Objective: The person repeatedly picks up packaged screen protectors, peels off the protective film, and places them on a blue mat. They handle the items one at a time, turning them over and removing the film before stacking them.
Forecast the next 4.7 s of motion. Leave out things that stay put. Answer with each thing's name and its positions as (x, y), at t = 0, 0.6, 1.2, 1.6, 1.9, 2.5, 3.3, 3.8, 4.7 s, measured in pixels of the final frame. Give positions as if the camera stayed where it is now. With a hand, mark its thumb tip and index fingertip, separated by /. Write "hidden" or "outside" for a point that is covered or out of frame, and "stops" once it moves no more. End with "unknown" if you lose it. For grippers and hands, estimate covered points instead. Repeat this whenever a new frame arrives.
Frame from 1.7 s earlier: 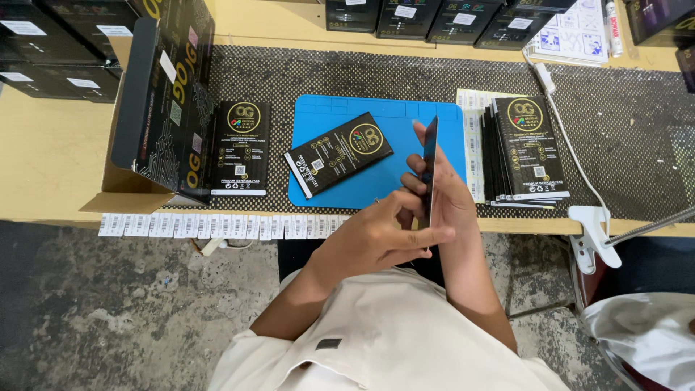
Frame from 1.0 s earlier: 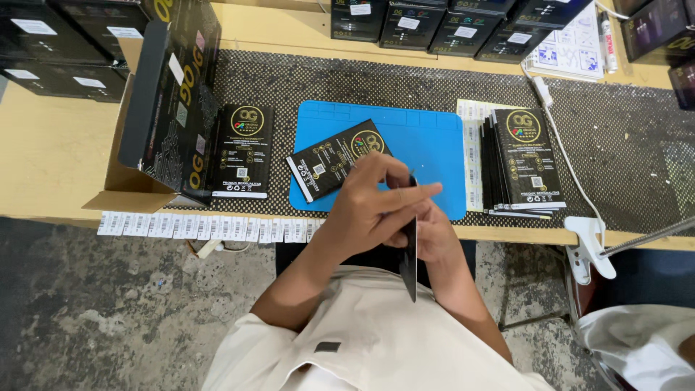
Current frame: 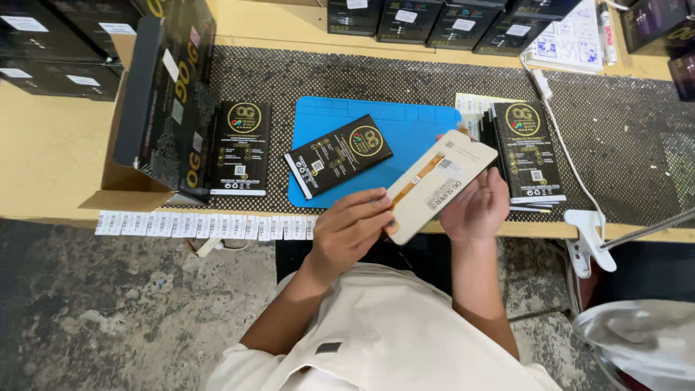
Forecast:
phone display panel with orange flex cable: (441, 187) (407, 153) (378, 136) (396, 153) (398, 164) (397, 175) (401, 198) (397, 200) (420, 201)
clear printed protective film: hidden (407, 153) (381, 215) (409, 219) (407, 224) (406, 206) (401, 198) (397, 197) (420, 181)
left hand: (388, 220)/(400, 213) (380, 207)/(382, 194) (345, 196)/(339, 182) (351, 207)/(348, 179) (351, 211)/(350, 179) (346, 209)/(349, 182) (341, 216)/(347, 189) (341, 217)/(346, 184) (358, 185)/(365, 182)
right hand: (498, 166)/(475, 135) (468, 126)/(467, 129) (423, 234)/(427, 230) (481, 214)/(476, 209) (473, 217)/(470, 215) (474, 208)/(473, 208) (460, 219)/(464, 213) (455, 211)/(456, 209) (493, 164)/(490, 161)

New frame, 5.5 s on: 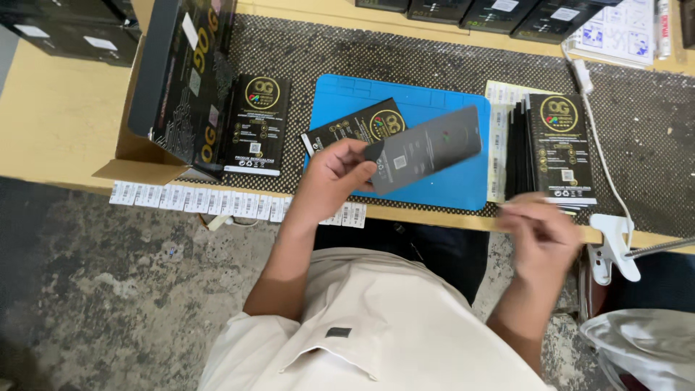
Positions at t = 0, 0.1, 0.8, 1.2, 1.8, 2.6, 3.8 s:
phone display panel with orange flex cable: (424, 150) (427, 138) (415, 132) (431, 150) (437, 152) (427, 147) (415, 146)
clear printed protective film: (424, 150) (427, 138) (415, 132) (431, 150) (437, 152) (427, 147) hidden
left hand: (373, 167)/(374, 153) (386, 174)/(384, 156) (393, 186)/(378, 153) (401, 200)/(397, 168) (405, 203)/(403, 170) (398, 198)/(396, 163) (407, 186)/(414, 150)
right hand: (510, 215)/(504, 213) (456, 223)/(460, 179) (470, 156)/(438, 144) (490, 140)/(459, 139) (467, 132)/(468, 140) (446, 186)/(449, 153) (408, 190)/(436, 148)

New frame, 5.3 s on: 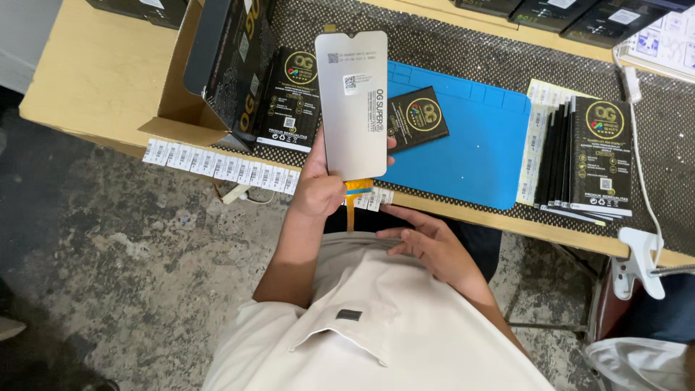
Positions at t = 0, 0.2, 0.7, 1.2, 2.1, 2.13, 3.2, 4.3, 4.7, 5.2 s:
phone display panel with orange flex cable: (354, 105) (352, 104) (361, 105) (440, 150) (451, 149) (449, 146) (486, 163) (531, 146) hidden hidden
black OG packaging sleeve: (404, 122) (404, 122) (404, 122) (404, 122) (404, 122) (404, 122) (404, 122) (439, 156) (470, 151) (638, 163)
clear printed protective film: hidden hidden hidden hidden hidden hidden (486, 163) (531, 146) hidden hidden
small white barcode sticker: (387, 199) (387, 199) (388, 199) (437, 171) (439, 161) (437, 160) hidden hidden hidden hidden
left hand: (345, 199)/(355, 112) (344, 198)/(354, 110) (349, 194)/(360, 107) (408, 220)/(431, 146) (409, 224)/(436, 137) (412, 217)/(434, 134) (449, 192)/(463, 140) (418, 195)/(434, 125) (461, 196)/(446, 113) (330, 134)/(313, 107)
right hand: (400, 235)/(389, 210) (400, 224)/(386, 205) (391, 208)/(389, 212) (428, 169)/(450, 169) (457, 165)/(509, 115) (463, 167)/(509, 119) (476, 183)/(479, 169) (490, 171)/(505, 150) (440, 207)/(484, 146) (649, 186)/(677, 160)

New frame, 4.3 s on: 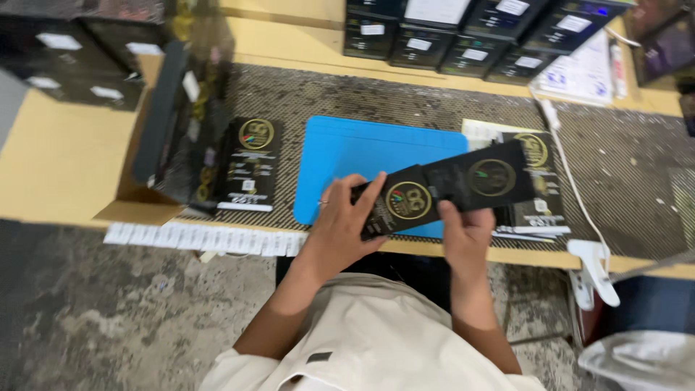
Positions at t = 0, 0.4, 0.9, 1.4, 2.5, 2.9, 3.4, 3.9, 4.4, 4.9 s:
black OG packaging sleeve: (389, 204) (419, 196) (567, 189) (531, 183) stops
black OG packaging sleeve: (250, 163) (250, 163) (256, 160) (285, 182) (408, 240) (316, 189) (281, 178) stops
phone display panel with orange flex cable: hidden hidden hidden hidden hidden (466, 197) (429, 179) (391, 129) (397, 137) (384, 130)
left hand: (381, 238)/(382, 176) (416, 237)/(389, 166) (292, 192)/(274, 169) (283, 218)/(296, 184) (388, 253)/(413, 225) (322, 221)/(309, 173) (403, 226)/(423, 179) (388, 230)/(393, 139) (381, 233)/(393, 143) (373, 228)/(387, 135)
right hand: (445, 206)/(455, 185) (399, 249)/(431, 188) (576, 207)/(593, 181) (548, 190)/(558, 183) (452, 251)/(435, 242) (500, 214)/(496, 211) (468, 153)/(462, 134) (394, 218)/(390, 216) (414, 212)/(399, 223) (381, 234)/(385, 233)

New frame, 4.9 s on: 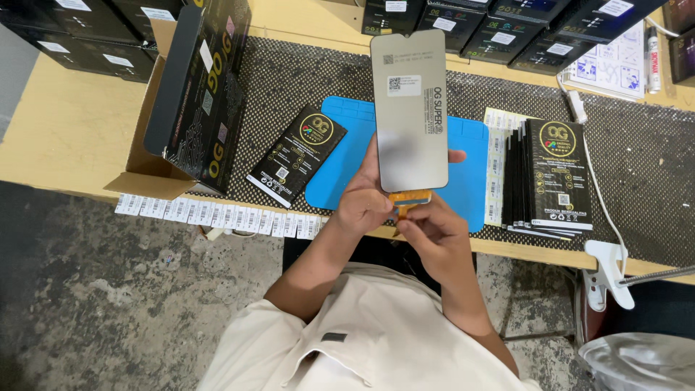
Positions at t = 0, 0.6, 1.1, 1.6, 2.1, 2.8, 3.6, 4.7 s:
phone display panel with orange flex cable: (410, 111) (395, 95) (426, 118) (426, 117) (435, 126) (431, 132) (482, 215) (435, 160)
left hand: (394, 213)/(414, 117) (395, 174)/(398, 102) (417, 202)/(423, 129) (423, 193)/(426, 129) (424, 186)/(428, 138) (428, 194)/(425, 125) (444, 265)/(481, 191) (429, 221)/(413, 140)
right hand: (399, 220)/(403, 220) (423, 270)/(420, 258) (442, 225)/(445, 217) (438, 230)/(442, 224) (440, 222)/(441, 209) (420, 206)/(448, 182) (541, 171)/(527, 163) (466, 169)/(467, 141)

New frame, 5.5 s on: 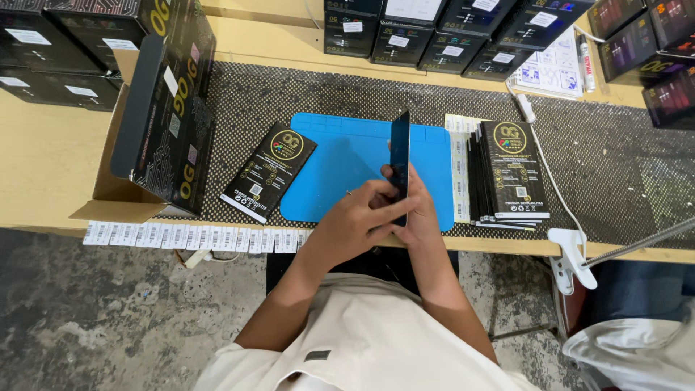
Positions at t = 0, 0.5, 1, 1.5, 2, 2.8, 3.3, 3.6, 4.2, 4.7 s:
phone display panel with orange flex cable: (401, 168) (395, 189) (398, 236) (393, 239) (414, 200) (368, 185) (386, 178) (379, 172) (374, 161) (393, 184)
clear printed protective film: hidden hidden hidden hidden hidden (368, 185) (386, 178) (369, 183) (383, 234) (415, 245)
left hand: (400, 220)/(421, 198) (413, 249)/(419, 249) (417, 228)/(425, 214) (405, 223)/(420, 203) (370, 258)/(396, 249) (329, 221)/(332, 213) (365, 238)/(356, 222) (372, 230)/(361, 209) (347, 229)/(335, 204) (352, 241)/(350, 203)
right hand: (408, 176)/(392, 151) (393, 192)/(389, 180) (402, 251)/(383, 214) (396, 256)/(389, 195) (402, 208)/(407, 189) (428, 189)/(427, 173) (438, 155)/(444, 153) (381, 187)/(381, 186) (446, 248)/(446, 244) (481, 236)/(476, 231)

